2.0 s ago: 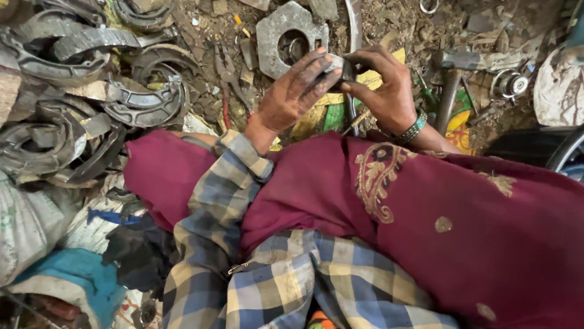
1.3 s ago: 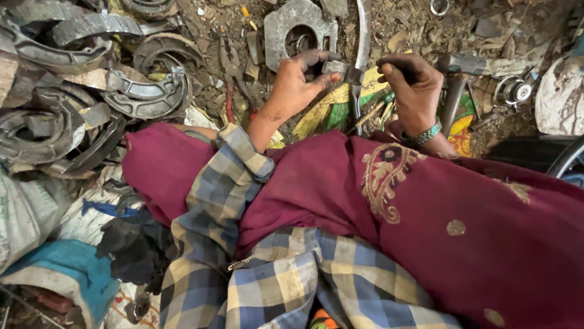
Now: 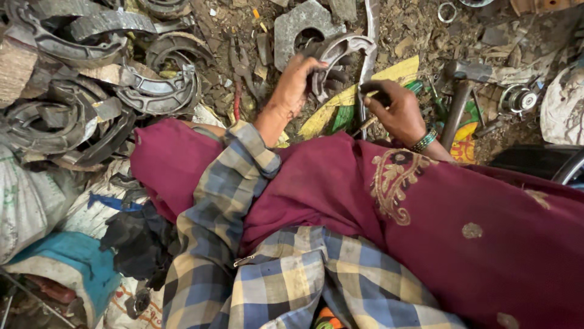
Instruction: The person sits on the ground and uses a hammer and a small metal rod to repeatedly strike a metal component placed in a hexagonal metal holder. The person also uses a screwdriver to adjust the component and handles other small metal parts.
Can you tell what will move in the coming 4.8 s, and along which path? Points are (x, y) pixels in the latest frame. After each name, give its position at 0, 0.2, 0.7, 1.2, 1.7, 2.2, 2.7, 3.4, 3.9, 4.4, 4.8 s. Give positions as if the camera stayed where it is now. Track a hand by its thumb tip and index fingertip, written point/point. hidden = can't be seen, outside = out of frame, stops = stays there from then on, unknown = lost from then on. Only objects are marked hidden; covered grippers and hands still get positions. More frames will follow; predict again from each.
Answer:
curved metal brake shoe: (338, 49) (333, 47) (318, 53) (310, 17) stops
long curved metal blade: (369, 59) (368, 61) (368, 61) (390, 58) (406, 28) outside outside (343, 4) outside outside outside
left hand: (322, 64)/(329, 56) (318, 60)/(319, 44) (326, 65)/(319, 40) (314, 31)/(305, 2) (304, 32)/(292, 6) (305, 34)/(295, 10) (306, 34)/(297, 10) (303, 34)/(295, 14) (306, 35)/(298, 11) (303, 36)/(296, 11) (306, 38)/(303, 15)
right hand: (365, 104)/(365, 88) (361, 119)/(367, 99) (355, 117)/(371, 105) (374, 105)/(374, 91) (392, 82)/(403, 48) (373, 74)/(383, 53) (371, 64)/(381, 46) (377, 69)/(383, 51) (489, 33)/outside (524, 3)/outside (368, 65)/(380, 44)

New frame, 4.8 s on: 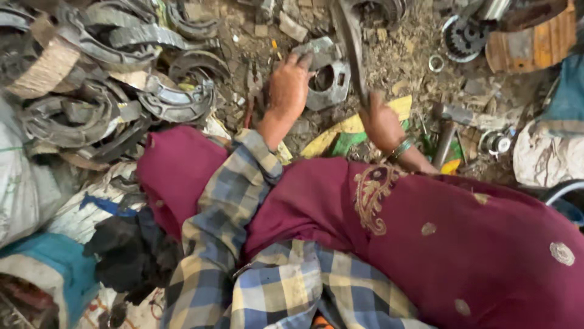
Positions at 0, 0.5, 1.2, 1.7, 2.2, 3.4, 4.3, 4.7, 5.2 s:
long curved metal blade: (351, 46) hidden hidden (555, 71) (518, 28) (451, 39) (480, 60) (472, 34) (364, 61)
left hand: (310, 73)/(310, 54) (310, 73)/(309, 55) (310, 74)/(307, 55) (311, 75)/(307, 55) (312, 72)/(309, 52) (312, 74)/(309, 52) (312, 76)/(307, 54) (312, 75)/(309, 55) (301, 72)/(296, 52)
right hand: (363, 103)/(374, 86) (392, 88)/(401, 74) (378, 92)/(382, 85) (493, 84)/(510, 65) (486, 58)/(460, 61) (425, 70)/(429, 68) (400, 78)/(410, 62) (429, 68)/(434, 63) (367, 119)/(378, 112)

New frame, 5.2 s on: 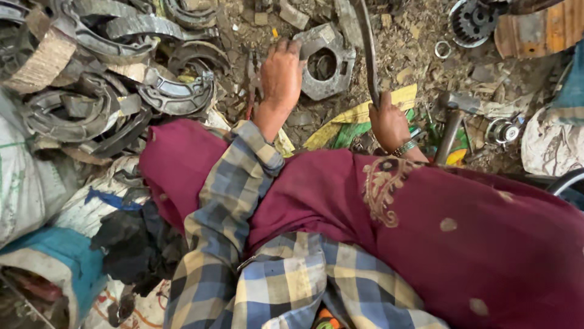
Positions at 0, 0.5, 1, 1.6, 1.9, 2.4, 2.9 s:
curved metal brake shoe: (310, 40) (308, 44) (291, 47) (294, 55) (294, 52) (291, 45) (293, 44)
long curved metal blade: (369, 48) (373, 73) (374, 73) (376, 77) (373, 77) (381, 80) (381, 80)
left hand: (303, 60)/(298, 40) (314, 54)/(305, 34) (295, 44)/(287, 38) (292, 42)/(287, 33) (290, 45)/(280, 34) (287, 50)/(276, 34) (290, 60)/(281, 45)
right hand: (371, 108)/(383, 101) (369, 129)/(377, 124) (370, 126)/(378, 118) (370, 124)/(378, 118) (367, 125)/(377, 115) (402, 115)/(411, 103) (540, 121)/(535, 86)

